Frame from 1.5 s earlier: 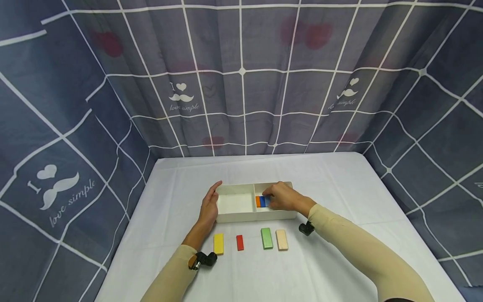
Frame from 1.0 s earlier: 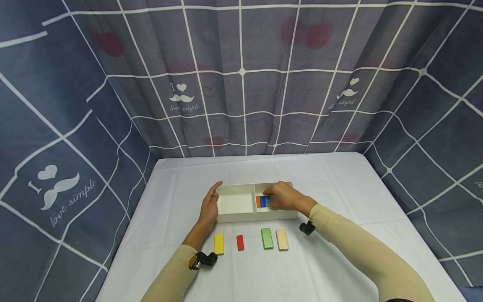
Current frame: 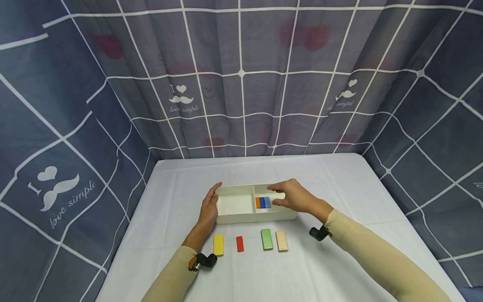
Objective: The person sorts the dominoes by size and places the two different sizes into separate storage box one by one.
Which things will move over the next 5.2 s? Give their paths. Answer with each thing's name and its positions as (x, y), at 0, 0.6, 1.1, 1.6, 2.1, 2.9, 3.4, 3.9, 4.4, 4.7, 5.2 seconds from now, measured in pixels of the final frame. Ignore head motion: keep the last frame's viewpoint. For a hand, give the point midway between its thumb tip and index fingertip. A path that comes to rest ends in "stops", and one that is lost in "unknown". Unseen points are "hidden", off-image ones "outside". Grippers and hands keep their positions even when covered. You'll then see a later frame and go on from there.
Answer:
right hand: (268, 197) (268, 204) (266, 210) (262, 216) (257, 224) (249, 233) (245, 238) (241, 242) (238, 246) stops

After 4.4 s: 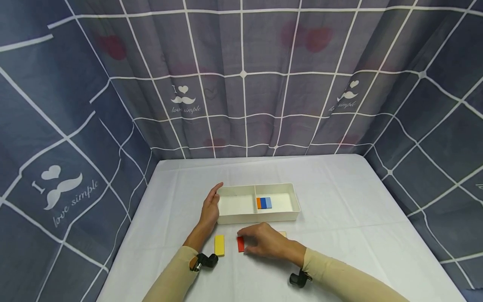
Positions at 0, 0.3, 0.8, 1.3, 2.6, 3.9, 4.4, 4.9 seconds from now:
small red domino: (241, 244) (241, 244) (241, 244) (244, 239) (265, 205) (279, 198) (277, 200) (276, 202)
right hand: (239, 246) (238, 246) (237, 247) (240, 242) (263, 206) (277, 199) (275, 201) (274, 203)

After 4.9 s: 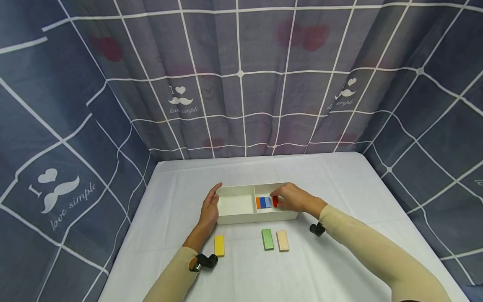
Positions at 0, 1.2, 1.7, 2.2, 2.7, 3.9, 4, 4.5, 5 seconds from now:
left hand: (216, 190) (216, 190) (210, 188) (211, 194) (217, 214) (220, 243) (219, 243) (218, 246) (218, 248)
right hand: (273, 203) (271, 202) (273, 192) (284, 180) (293, 179) (291, 187) stops

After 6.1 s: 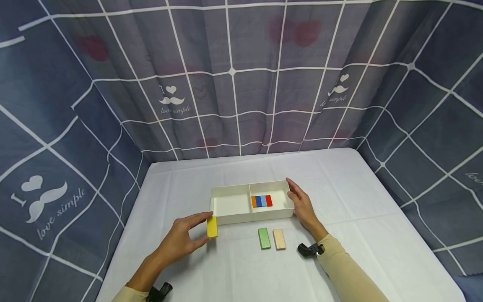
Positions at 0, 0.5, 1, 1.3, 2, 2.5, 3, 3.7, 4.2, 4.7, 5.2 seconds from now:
large yellow domino: (212, 226) (214, 210) (222, 198) (229, 197) (240, 201) (243, 202) stops
left hand: (208, 229) (209, 212) (219, 200) (226, 199) (239, 202) (242, 203) (246, 203) (247, 204) (247, 205) (245, 199) (244, 200)

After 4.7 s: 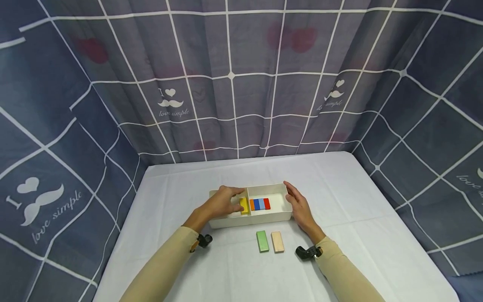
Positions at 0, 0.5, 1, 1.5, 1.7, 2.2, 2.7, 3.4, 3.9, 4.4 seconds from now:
left hand: (243, 201) (243, 202) (247, 206) (253, 219) (254, 225) (259, 235) (261, 236) (261, 240) (263, 242) (263, 244)

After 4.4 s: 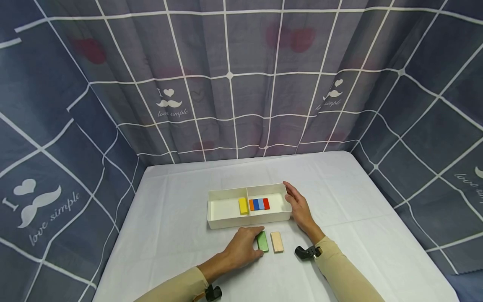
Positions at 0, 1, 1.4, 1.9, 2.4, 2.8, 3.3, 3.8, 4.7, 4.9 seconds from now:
large green domino: (263, 241) (260, 236) (259, 232) (253, 223) (247, 217) (241, 210) (235, 206) stops
left hand: (263, 243) (260, 238) (259, 234) (253, 225) (247, 218) (240, 212) (235, 208) stops

